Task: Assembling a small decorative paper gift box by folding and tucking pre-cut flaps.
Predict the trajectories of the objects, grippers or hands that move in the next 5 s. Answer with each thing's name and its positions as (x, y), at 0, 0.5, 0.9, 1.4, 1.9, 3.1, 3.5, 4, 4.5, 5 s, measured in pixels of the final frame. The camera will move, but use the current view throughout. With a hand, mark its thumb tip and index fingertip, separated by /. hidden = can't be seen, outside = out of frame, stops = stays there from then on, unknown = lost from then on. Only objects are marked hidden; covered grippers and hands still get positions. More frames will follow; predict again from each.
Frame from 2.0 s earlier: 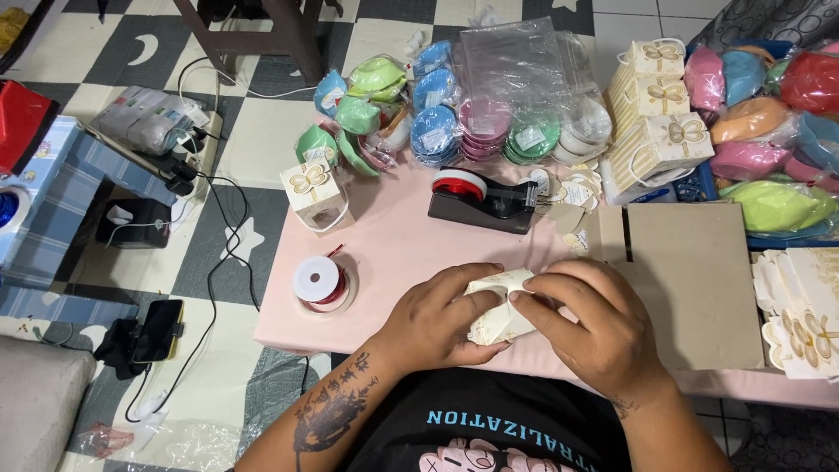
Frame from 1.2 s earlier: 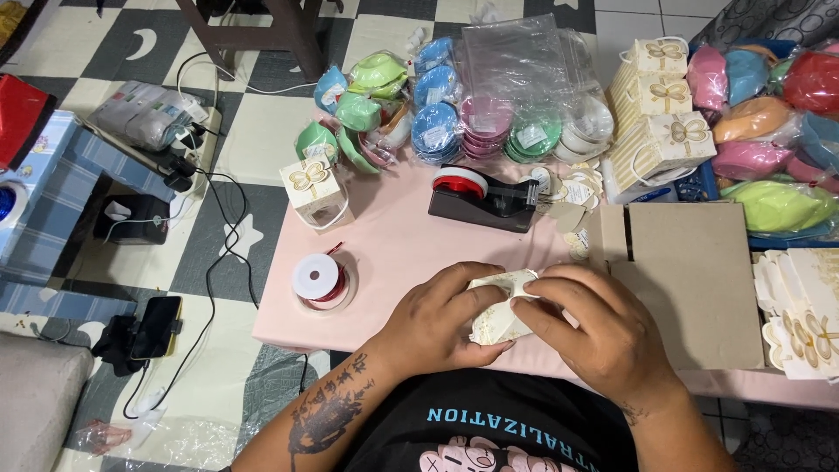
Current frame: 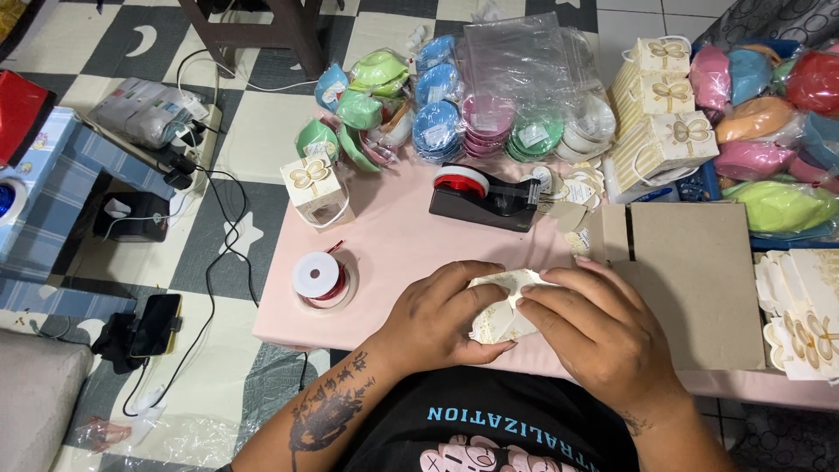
left hand: (514, 342)/(503, 291) (512, 342)/(499, 294) (512, 340)/(500, 294) (507, 340)/(498, 290) (501, 344)/(499, 298) (500, 347)/(495, 305) (500, 347)/(495, 305) (500, 348)/(496, 307) (498, 350)/(493, 306) (502, 344)/(495, 305)
right hand: (534, 308)/(520, 303) (535, 304)/(520, 300) (535, 305)/(521, 298) (533, 317)/(520, 293) (531, 327)/(537, 293) (523, 330)/(510, 311) (528, 327)/(512, 311) (527, 327)/(511, 314) (526, 336)/(511, 325) (523, 323)/(520, 319)

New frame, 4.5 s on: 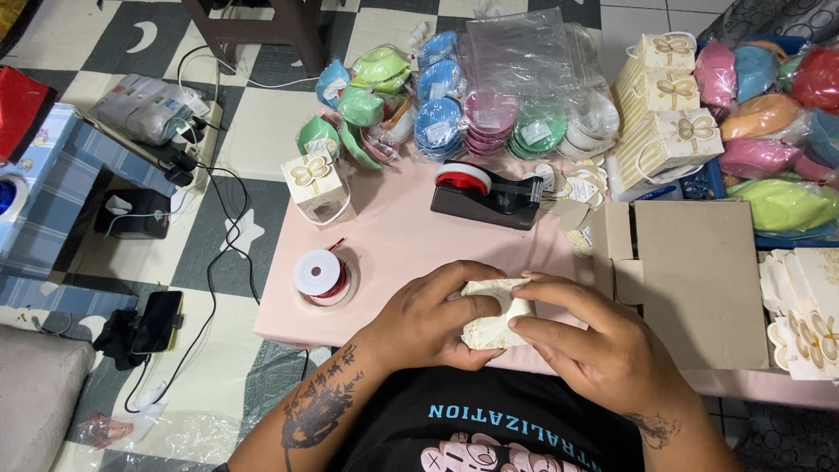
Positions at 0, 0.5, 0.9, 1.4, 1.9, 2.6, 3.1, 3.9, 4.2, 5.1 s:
cream and gold paper gift box: (498, 313) (498, 312) (498, 310) (497, 310) (497, 307) (478, 281) (491, 299) (471, 269) (479, 267) (491, 258)
left hand: (500, 348)/(495, 304) (504, 342)/(497, 304) (504, 341)/(499, 301) (506, 342)/(497, 298) (503, 345)/(487, 297) (486, 305)/(461, 263) (483, 314)/(484, 266) (478, 303)/(473, 257) (485, 304)/(480, 256) (501, 297)/(492, 247)
right hand: (528, 335)/(512, 323) (525, 322)/(522, 318) (523, 319)/(521, 315) (522, 320)/(515, 303) (518, 337)/(514, 298) (488, 341)/(516, 267) (490, 338)/(520, 255) (548, 177)/(529, 172) (523, 183)/(520, 193) (538, 192)/(545, 202)

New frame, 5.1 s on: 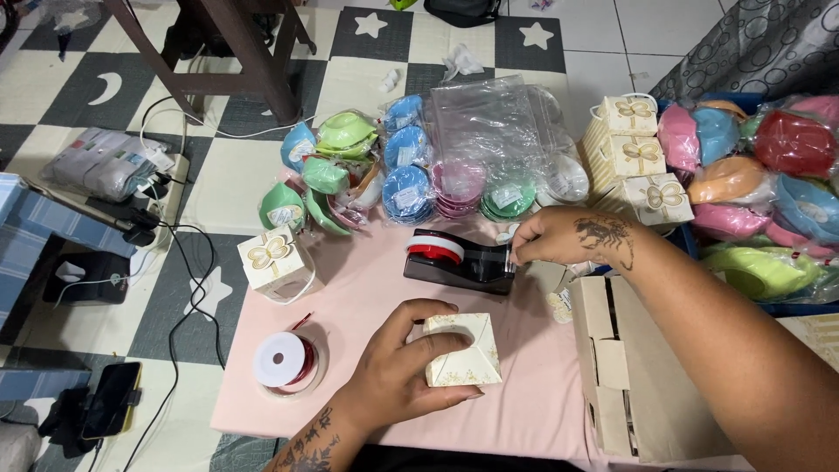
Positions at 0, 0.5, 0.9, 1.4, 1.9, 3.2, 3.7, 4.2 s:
cream and gold paper gift box: (463, 350) (464, 353) (463, 353) (464, 358) (461, 377) (470, 414) stops
strip of clear tape: (505, 254) (512, 257) (511, 257) (515, 264) (506, 296) (482, 386) stops
left hand: (476, 395)/(463, 339) (478, 397)/(466, 341) (479, 397)/(465, 340) (480, 402)/(467, 346) (477, 429)/(459, 372) (493, 463)/(455, 412) (493, 463)/(465, 411) (492, 464)/(474, 410)
right hand: (512, 259)/(520, 267) (520, 264)/(529, 271) (518, 264)/(530, 270) (519, 273)/(537, 278) (513, 297)/(500, 299) (503, 410)/(478, 365) stops

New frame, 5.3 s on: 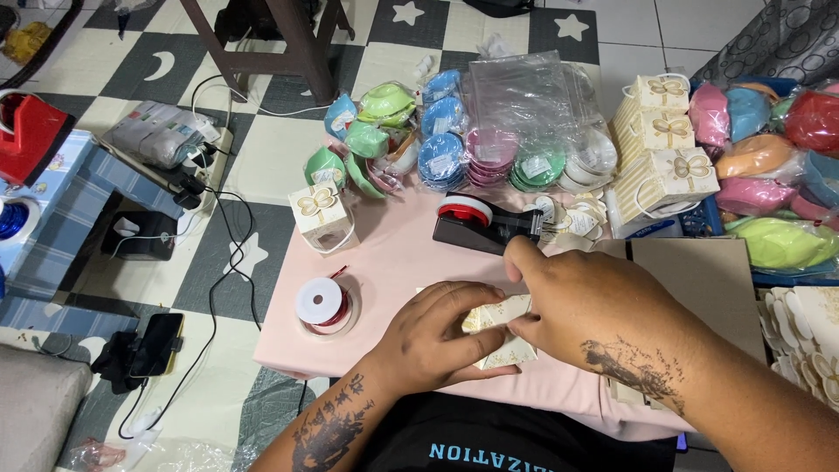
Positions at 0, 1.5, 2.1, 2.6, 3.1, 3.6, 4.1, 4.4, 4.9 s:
cream and gold paper gift box: (501, 332) (476, 273) (510, 294) (493, 316) (491, 309) (495, 308) (496, 312) (486, 314) (492, 301)
left hand: (517, 367)/(502, 330) (416, 263)/(413, 227) (474, 353)/(463, 283) (482, 347)/(472, 277) (495, 338)/(471, 270) (497, 346)/(474, 275) (492, 358)/(473, 281) (475, 329)/(459, 269) (488, 342)/(458, 259)
right hand: (518, 329)/(528, 282) (578, 319)/(594, 273) (545, 333)/(543, 321) (527, 357)/(525, 342) (511, 353)/(529, 330) (539, 336)/(537, 331) (548, 316)/(551, 272) (505, 336)/(508, 325) (508, 345)/(506, 332)

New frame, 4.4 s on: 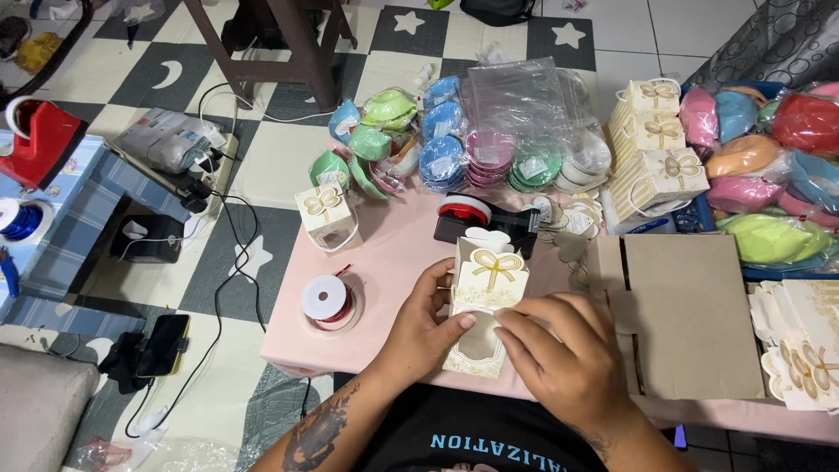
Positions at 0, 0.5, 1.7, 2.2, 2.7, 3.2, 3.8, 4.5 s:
cream and gold paper gift box: (485, 304) (491, 292) (472, 292) (474, 300) stops
brown cardboard carton with lid: (679, 315) (679, 315) (679, 315) (682, 318) (709, 320) (727, 323) (694, 318) (701, 315)
left hand: (475, 319)/(460, 263) (488, 332)/(459, 253) (477, 327)/(446, 266) (481, 336)/(451, 273) stops
right hand: (503, 323)/(506, 312) (507, 333)/(504, 320) (548, 369)/(543, 344) (645, 402)/(634, 377) outside (720, 352)/(760, 318) (632, 316)/(671, 311) (659, 325)/(716, 316)

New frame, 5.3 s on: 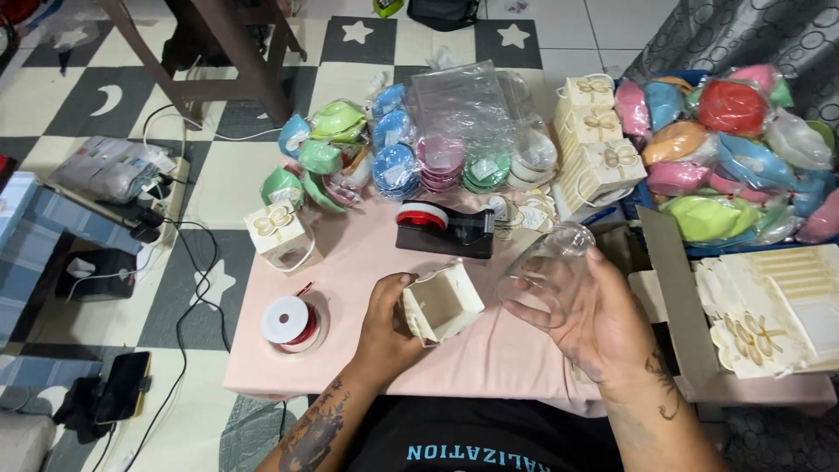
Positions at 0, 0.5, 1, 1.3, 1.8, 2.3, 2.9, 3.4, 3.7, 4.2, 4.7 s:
cream and gold paper gift box: (442, 303) (445, 301) (439, 305) (441, 305) (443, 299) (448, 298) (448, 299) (453, 311) (457, 318) stops
clear drinking glass: (547, 273) (511, 290) (503, 299) (488, 298) (479, 293) (459, 303) (437, 315) (440, 326) (444, 333) stops
left hand: (443, 332)/(412, 278) (438, 333)/(410, 277) (441, 335)/(419, 279) (444, 332)/(424, 277) (439, 325)/(422, 273) (439, 324)/(420, 272) (413, 311)/(403, 268) (416, 318)/(411, 276) (417, 324)/(415, 280) (435, 346)/(422, 288) (437, 344)/(421, 288)
right hand: (589, 252)/(552, 242) (531, 298)/(505, 239) (520, 285)/(512, 276) (476, 296)/(500, 270) (466, 307)/(485, 316) (491, 306)/(489, 313) (498, 294)/(511, 320) (509, 304)/(475, 290) (513, 316)/(495, 298) (496, 318)/(477, 300) (478, 309)/(459, 300)

